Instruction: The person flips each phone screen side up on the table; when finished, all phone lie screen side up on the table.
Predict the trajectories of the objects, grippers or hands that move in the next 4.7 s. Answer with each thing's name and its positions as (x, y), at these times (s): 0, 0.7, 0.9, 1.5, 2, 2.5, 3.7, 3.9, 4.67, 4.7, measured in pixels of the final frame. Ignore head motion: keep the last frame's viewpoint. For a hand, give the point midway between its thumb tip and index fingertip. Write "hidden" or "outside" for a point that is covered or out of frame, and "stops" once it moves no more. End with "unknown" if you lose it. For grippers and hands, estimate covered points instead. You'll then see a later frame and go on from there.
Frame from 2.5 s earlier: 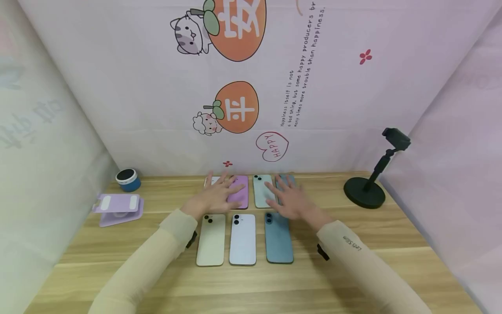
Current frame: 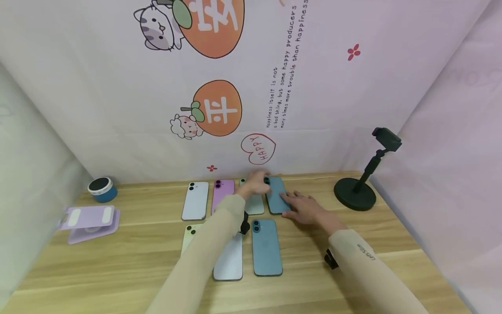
teal blue phone: (276, 194) (278, 194) (279, 195) (276, 200) (281, 201) (286, 200) (285, 198) (284, 197) stops
left hand: (275, 182) (272, 179) (272, 180) (278, 182) (287, 175) (286, 197) (285, 199) (285, 198) (252, 192) (251, 192)
right hand: (286, 202) (287, 202) (287, 203) (286, 193) (290, 199) (300, 202) (293, 208) (293, 207) (264, 203) (262, 204)

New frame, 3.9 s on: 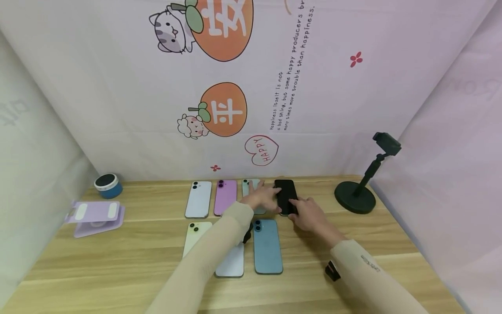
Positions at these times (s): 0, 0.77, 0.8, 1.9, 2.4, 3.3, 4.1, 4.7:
pale green phone: (251, 188) (251, 188) (251, 188) (251, 194) (252, 194) (254, 194) (245, 201) (254, 203)
left hand: (286, 199) (254, 192) (253, 193) (254, 184) (256, 175) (254, 181) (254, 179) (266, 179)
right hand: (294, 207) (266, 203) (264, 204) (256, 206) (257, 205) (258, 204) (267, 191) (267, 192)

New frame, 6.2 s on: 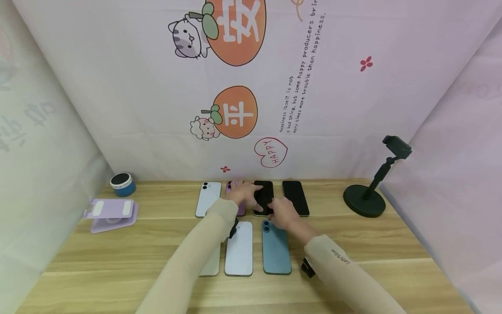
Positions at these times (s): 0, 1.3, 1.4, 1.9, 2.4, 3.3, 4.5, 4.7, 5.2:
pink phone: (234, 191) (234, 191) (234, 191) (228, 196) (229, 196) (232, 193) (232, 201) stops
left hand: (267, 197) (237, 194) (237, 194) (237, 194) (238, 193) (236, 179) unknown
right hand: (273, 211) (240, 210) (241, 210) (240, 209) (240, 209) (239, 205) (252, 187) (255, 188) (246, 200)

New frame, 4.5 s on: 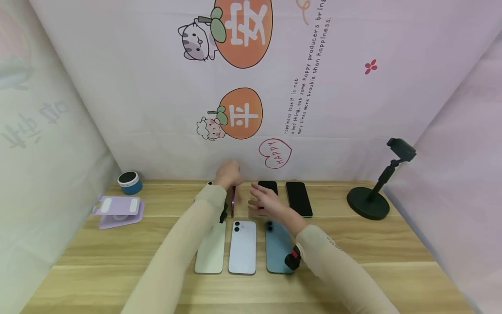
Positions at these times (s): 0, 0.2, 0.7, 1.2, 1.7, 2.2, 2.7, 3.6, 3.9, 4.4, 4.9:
white phone: (210, 185) (210, 185) (210, 185) (210, 185) (210, 185) (210, 185) (210, 185) (210, 185) (196, 188) stops
right hand: (256, 187) (259, 188) (250, 200) (254, 204) (249, 210) (249, 210) (247, 200) (218, 208) stops

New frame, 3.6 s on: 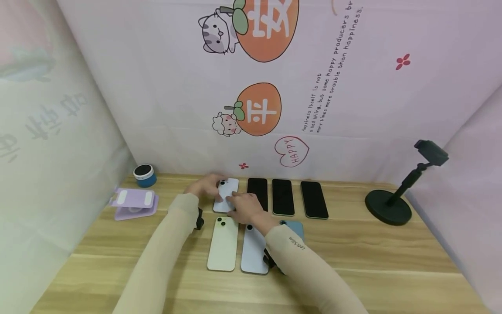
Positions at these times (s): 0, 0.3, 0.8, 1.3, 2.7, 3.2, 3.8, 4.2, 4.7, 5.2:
left hand: (229, 189) (229, 189) (229, 182) (226, 176) (232, 178) (240, 179) (232, 187) (228, 191) stops
right hand: (231, 205) (230, 206) (230, 206) (231, 204) (243, 187) (237, 194) (244, 199) (236, 205) stops

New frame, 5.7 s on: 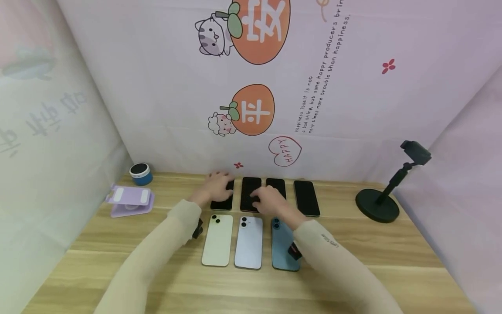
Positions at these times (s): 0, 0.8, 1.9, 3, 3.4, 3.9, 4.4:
teal blue phone: (283, 245) (283, 245) (289, 240) (286, 240) (286, 239) (282, 242) (293, 242)
left hand: (239, 185) (281, 231) (283, 219) (279, 217) (279, 216) (286, 216) (303, 215)
right hand: (256, 201) (285, 256) (282, 252) (278, 248) (282, 242) (296, 227) (300, 234)

